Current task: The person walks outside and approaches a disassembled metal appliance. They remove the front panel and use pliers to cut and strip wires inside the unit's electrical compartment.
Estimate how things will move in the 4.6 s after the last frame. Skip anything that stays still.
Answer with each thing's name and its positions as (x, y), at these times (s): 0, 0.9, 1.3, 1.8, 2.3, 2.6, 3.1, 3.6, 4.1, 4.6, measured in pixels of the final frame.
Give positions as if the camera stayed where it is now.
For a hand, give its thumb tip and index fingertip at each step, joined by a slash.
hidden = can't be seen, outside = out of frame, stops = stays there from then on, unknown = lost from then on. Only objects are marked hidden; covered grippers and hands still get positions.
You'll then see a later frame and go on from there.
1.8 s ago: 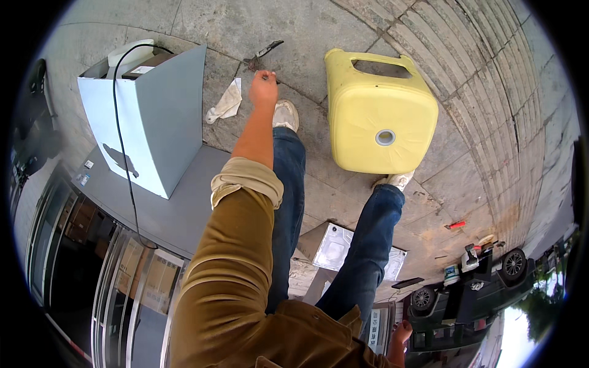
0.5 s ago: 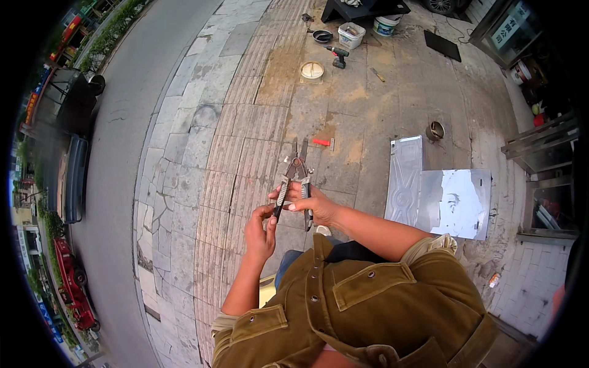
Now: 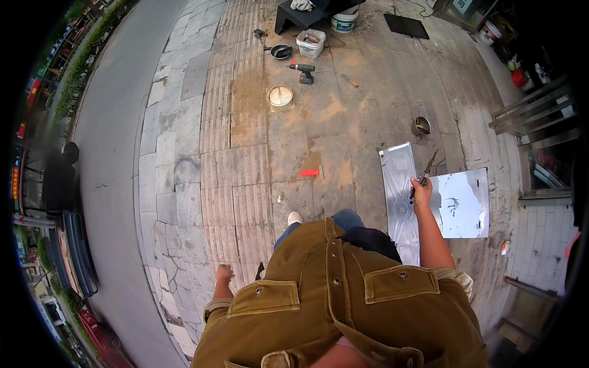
metal wire-stripping pliers with black handles: (424, 178) (452, 99) (458, 89) (454, 51) outside outside outside outside stops
left hand: (229, 265)/(228, 265) (281, 107)/(280, 110) (306, 58)/(303, 61) outside outside outside outside outside outside outside
right hand: (412, 179)/(418, 178) (444, 100)/(446, 102) (451, 90)/(455, 91) (451, 53)/(453, 55) outside outside outside outside outside outside

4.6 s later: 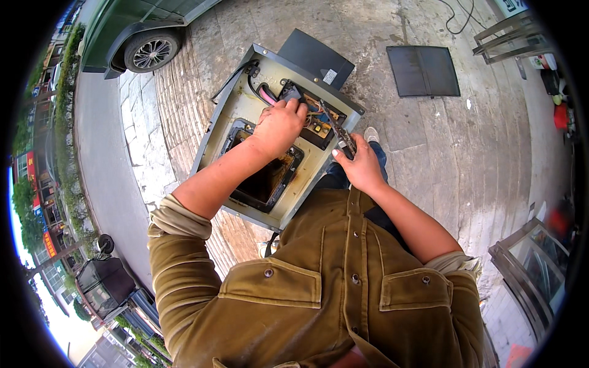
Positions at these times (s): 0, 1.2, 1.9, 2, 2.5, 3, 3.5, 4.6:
metal wire-stripping pliers with black handles: (342, 137) (347, 127) (327, 126) (326, 126) (326, 127) (324, 126) (428, 110) (387, 90)
left hand: (293, 127)/(298, 108) (309, 109)/(302, 113) (303, 117)/(306, 121) (306, 120)/(310, 124) (311, 124)/(313, 121) (310, 125)/(310, 120) (306, 124)/(306, 119) (330, 150)/(325, 146)
right hand: (336, 152)/(349, 139) (350, 148)/(366, 126) (330, 148)/(351, 123) (329, 149)/(351, 124) (328, 155)/(351, 125) (328, 152)/(345, 140) (417, 119)/(407, 116) (393, 111)/(381, 85)

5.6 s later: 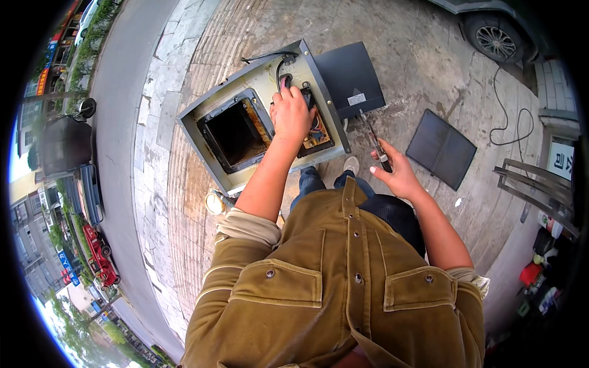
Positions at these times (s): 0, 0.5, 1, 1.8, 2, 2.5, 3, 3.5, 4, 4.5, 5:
metal wire-stripping pliers with black handles: (378, 147) (394, 154) (335, 104) (335, 105) (338, 106) (343, 105) (347, 105) (331, 138) (320, 153) (318, 163) (301, 166)
small black rectangular capacitor: (308, 98) hidden hidden (283, 121) (282, 125) (261, 158) (265, 196) (284, 194) (291, 189) (272, 191) (275, 193)
left hand: (309, 107)/(297, 91) (307, 104)/(301, 97) (306, 102)/(301, 93) (283, 126)/(281, 106) (281, 136)/(276, 120) (269, 168)/(251, 140) (271, 206)/(266, 179) (283, 179)/(282, 178) (293, 163)/(291, 175) (268, 156)/(273, 170) (279, 161)/(279, 173)
right hand: (373, 170)/(377, 142) (386, 173)/(393, 145) (326, 123)/(342, 102) (324, 123)/(337, 105) (327, 123)/(338, 106) (330, 122)/(338, 109) (335, 122)/(347, 107) (327, 161)/(325, 145) (321, 177)/(319, 164) (323, 180)/(318, 178) (306, 171)/(302, 182)

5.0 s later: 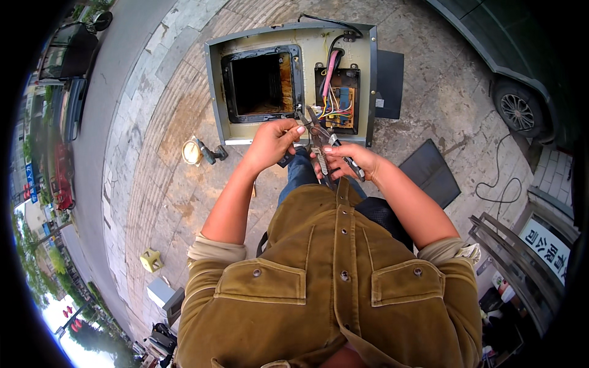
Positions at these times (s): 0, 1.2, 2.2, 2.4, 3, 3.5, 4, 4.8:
left hand: (302, 128)/(296, 140) (298, 139)/(290, 146) (286, 154)/(280, 151) (289, 157)/(283, 155) (287, 155)/(281, 153) (289, 155)/(283, 152) (288, 155)/(283, 153) (279, 152)/(276, 151)
right hand: (325, 147)/(314, 158) (329, 159)/(333, 160) (321, 161)/(324, 152) (313, 158)/(314, 147) (317, 157)/(318, 143) (318, 158)/(323, 164) (316, 155)/(314, 156) (321, 164)/(319, 156)

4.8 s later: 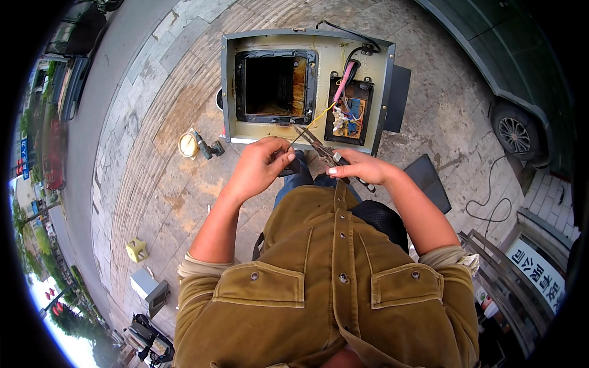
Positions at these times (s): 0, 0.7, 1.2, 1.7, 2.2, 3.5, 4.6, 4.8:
metal wire-stripping pliers with black handles: (328, 154) (331, 143) (329, 142) (345, 131) (327, 143) (271, 164) (269, 161) (274, 163)
small black rectangular capacitor: (288, 169) (297, 173) (300, 177) (270, 157) (241, 172) (200, 211) stops
left hand: (291, 156)/(287, 154) (299, 160)/(293, 158) (295, 151)/(295, 164) (241, 138)/(250, 144) (219, 150)/(227, 157) (187, 183)/(194, 192) stops
right hand: (329, 172)/(326, 163) (328, 157)/(329, 160) (322, 158)/(335, 164) (341, 150)/(332, 144) (323, 166)/(317, 151) (267, 185)/(268, 158) (269, 187)/(269, 156) (273, 188)/(272, 158)

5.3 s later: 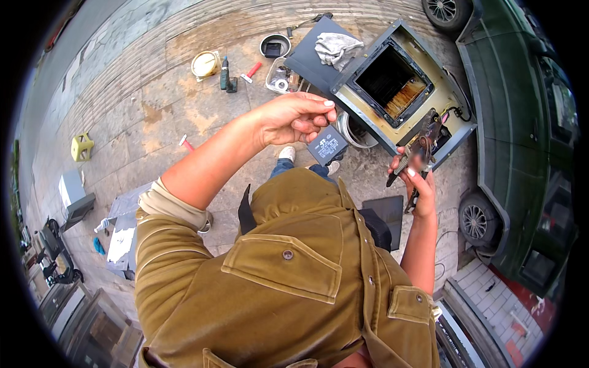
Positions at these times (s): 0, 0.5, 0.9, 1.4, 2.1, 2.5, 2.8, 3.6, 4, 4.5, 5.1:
metal wire-stripping pliers with black handles: (419, 153) (419, 155) (420, 157) (440, 167) (458, 189) (454, 183) (454, 183) (447, 184) (448, 182) (449, 178) (447, 184)
left hand: (331, 102)/(331, 117) (334, 106)/(333, 122) (338, 112)/(338, 127) (330, 114)/(326, 129) (334, 115)/(331, 129) (334, 114)/(331, 127) (334, 114)/(332, 128) (335, 114)/(333, 126) (333, 114)/(332, 128) (329, 113)/(328, 127) (320, 112)/(318, 125)
right hand: (409, 173)/(406, 148) (409, 176)/(407, 151) (411, 177)/(407, 153) (432, 183)/(430, 160) (447, 197)/(447, 179) (444, 192)/(445, 173) (443, 192)/(445, 172) (445, 189)/(440, 169) (446, 188)/(439, 169) (445, 186)/(439, 167) (441, 191)/(438, 170)

